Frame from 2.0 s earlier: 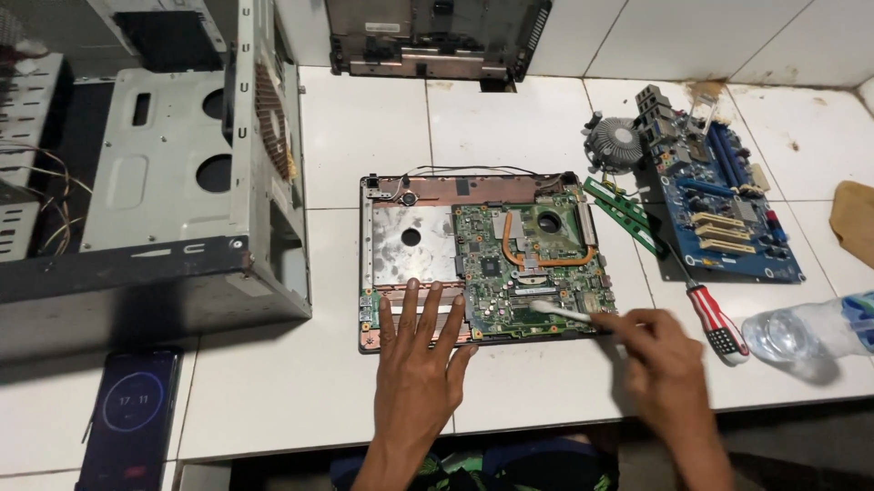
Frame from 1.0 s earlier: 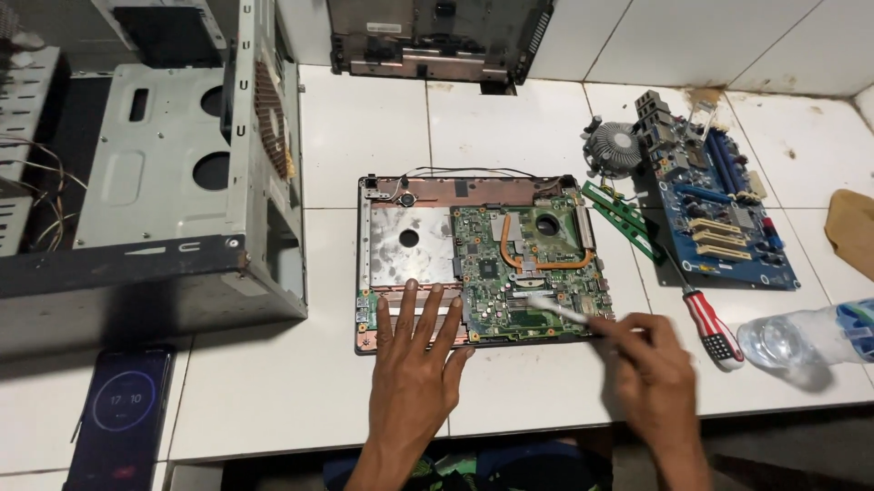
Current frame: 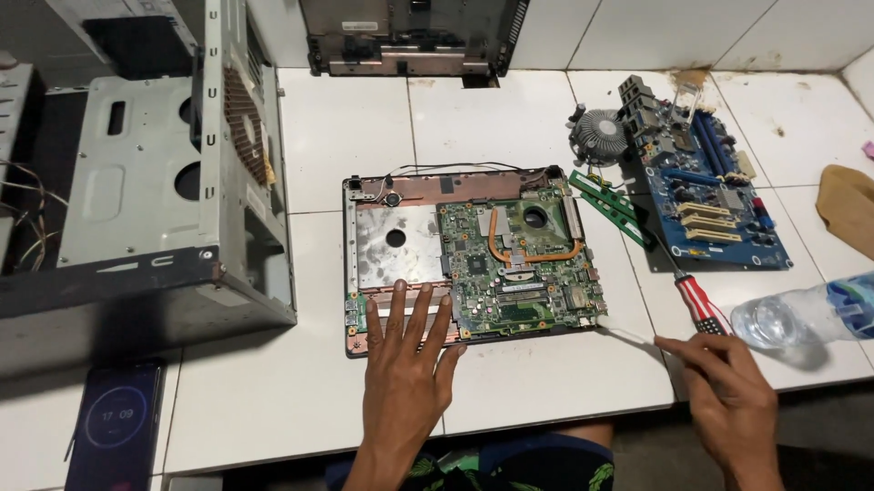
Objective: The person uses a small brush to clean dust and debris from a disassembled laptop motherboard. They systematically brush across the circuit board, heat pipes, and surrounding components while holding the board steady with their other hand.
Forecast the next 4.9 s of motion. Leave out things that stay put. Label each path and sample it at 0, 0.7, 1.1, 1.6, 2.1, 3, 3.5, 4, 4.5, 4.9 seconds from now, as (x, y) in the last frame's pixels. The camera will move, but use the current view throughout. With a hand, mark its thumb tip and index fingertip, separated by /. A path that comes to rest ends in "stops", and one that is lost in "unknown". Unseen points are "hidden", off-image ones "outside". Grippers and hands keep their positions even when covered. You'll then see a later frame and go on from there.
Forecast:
white and purple toothbrush: (639, 340) (610, 339) (498, 345) (406, 356) (381, 350) (360, 350) (360, 364) (315, 343) (332, 338) (332, 333)
left hand: (464, 346)/(450, 299) (464, 347)/(451, 300) (463, 346)/(450, 301) (376, 357)/(337, 311) (372, 360)/(335, 315) (361, 358)/(342, 319) (360, 363)/(340, 317) (304, 368)/(321, 380) (321, 360)/(319, 363) (324, 355)/(319, 363)
right hand: (691, 364)/(666, 339) (640, 358)/(632, 337) (547, 367)/(521, 339) (449, 392)/(430, 360) (393, 419)/(389, 366) (365, 406)/(363, 360) (372, 435)/(371, 379) (427, 413)/(416, 383) (553, 224)/(552, 184) (551, 181)/(537, 160)

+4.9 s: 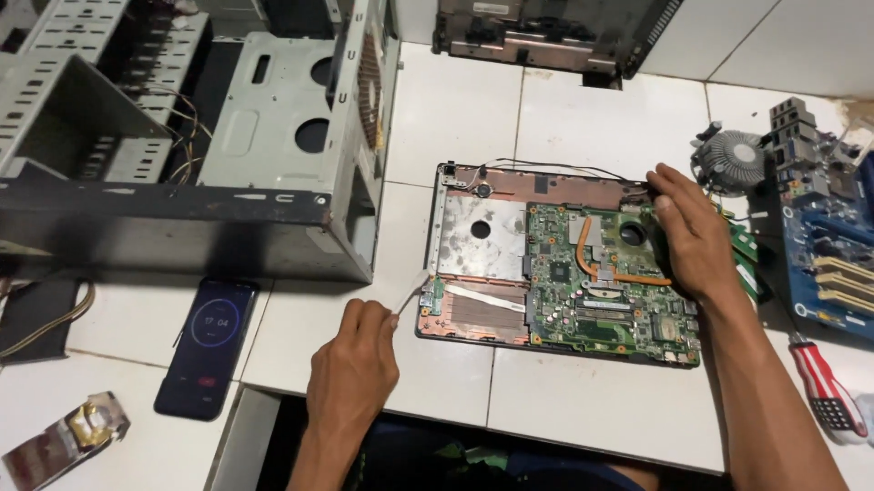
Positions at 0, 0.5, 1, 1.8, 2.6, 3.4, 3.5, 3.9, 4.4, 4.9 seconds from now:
white and purple toothbrush: (403, 303) (400, 312) (471, 305) (474, 214) (427, 295) (419, 298) (417, 296) (420, 297) (426, 330) (418, 359)
open laptop with exposed green motherboard: (553, 263) (555, 263) (546, 263) (534, 283) (529, 263) stops
left hand: (392, 321)/(386, 327) (387, 329)/(379, 331) (486, 341)/(469, 309) (473, 239)/(481, 204) (433, 330)/(420, 316) (434, 330)/(422, 319) (434, 329)/(422, 318) (437, 328)/(421, 328) (415, 351)/(416, 327) (402, 368)/(400, 364)
right hand: (662, 201)/(650, 176) (670, 197)/(656, 174) (652, 211)/(654, 189) (600, 374)/(628, 400) (622, 283)/(628, 261) (613, 224)/(620, 219) (612, 211)/(618, 209) (610, 191)/(619, 177) (612, 188)/(618, 188) (610, 194)/(618, 186)

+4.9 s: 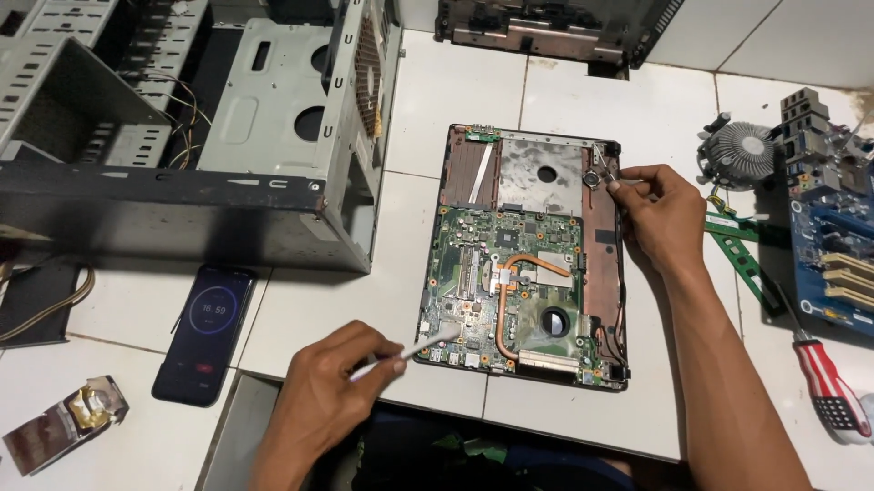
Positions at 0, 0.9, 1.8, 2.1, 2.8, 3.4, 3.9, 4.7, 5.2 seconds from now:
white and purple toothbrush: (412, 349) (431, 281) (443, 271) (462, 284) (490, 288) (462, 261) (450, 249) (452, 234) (476, 230)
left hand: (397, 357)/(394, 353) (422, 295)/(417, 297) (433, 283)/(424, 285) (448, 296)/(443, 296) (479, 298)/(470, 303) (449, 277)/(446, 279) (440, 266)/(439, 270) (441, 253)/(439, 253) (464, 247)/(460, 244)

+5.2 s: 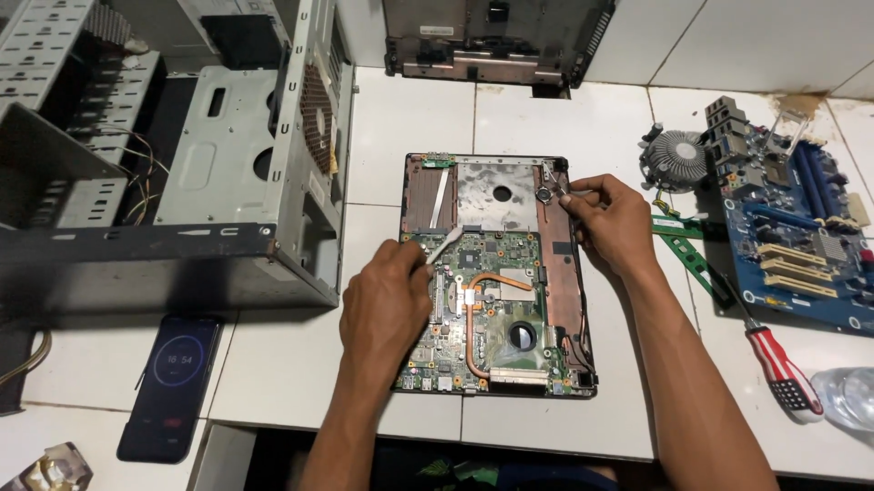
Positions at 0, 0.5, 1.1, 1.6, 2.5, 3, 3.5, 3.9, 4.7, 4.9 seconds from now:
white and purple toothbrush: (434, 255) (466, 268) (517, 283) (524, 298) (457, 389) (496, 392) (504, 393) (511, 388) (414, 404) (367, 409)
left hand: (424, 272)/(421, 269) (454, 283)/(453, 283) (500, 300)/(500, 300) (505, 310)/(511, 311) (441, 395)/(435, 389) (475, 390)/(474, 390) (485, 396)/(483, 386) (485, 391)/(491, 380) (401, 410)/(396, 404) (353, 413)/(349, 410)

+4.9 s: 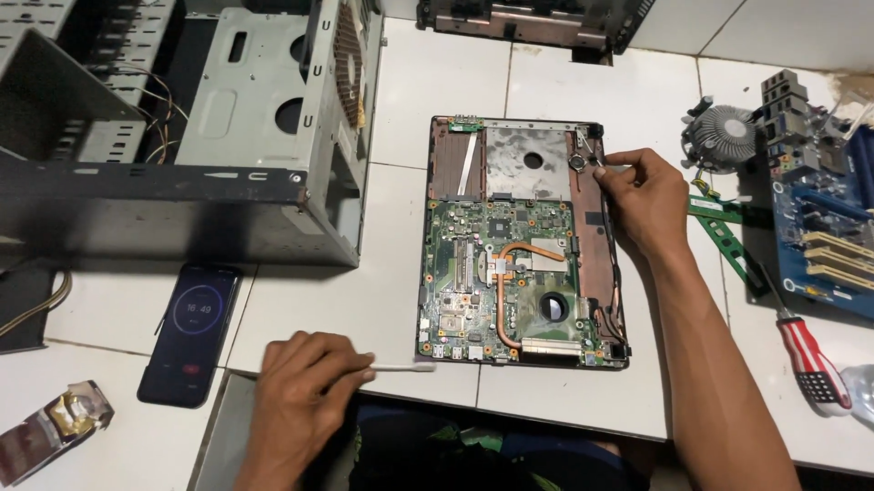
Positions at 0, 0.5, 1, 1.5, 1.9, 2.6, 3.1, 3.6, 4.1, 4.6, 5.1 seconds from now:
white and purple toothbrush: (388, 367) (406, 353) (392, 347) (371, 325) (393, 311) (425, 279) (420, 241) (438, 225) (431, 234) (438, 227) (486, 216)
left hand: (373, 370)/(369, 366) (390, 360)/(390, 350) (373, 357)/(372, 352) (359, 344)/(357, 337) (380, 325)/(377, 320) (413, 300)/(410, 295) (393, 271)/(404, 249) (410, 256)/(422, 237) (407, 262)/(418, 244) (416, 253)/(427, 237) (456, 241)/(473, 225)

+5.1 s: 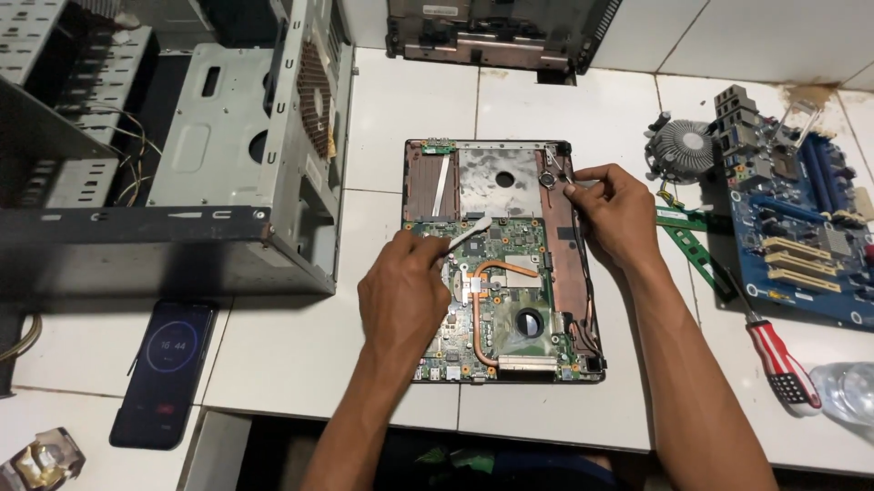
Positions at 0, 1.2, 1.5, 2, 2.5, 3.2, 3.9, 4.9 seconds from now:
white and purple toothbrush: (457, 240) (444, 300) (432, 304) (425, 353) (409, 357) (378, 376) (412, 382) (418, 372)
left hand: (429, 266)/(445, 249) (413, 326)/(431, 305) (401, 328)/(417, 311) (394, 371)/(412, 352) (372, 379)/(393, 360) (346, 392)/(363, 376) (375, 390)/(394, 375) (384, 392)/(403, 368)

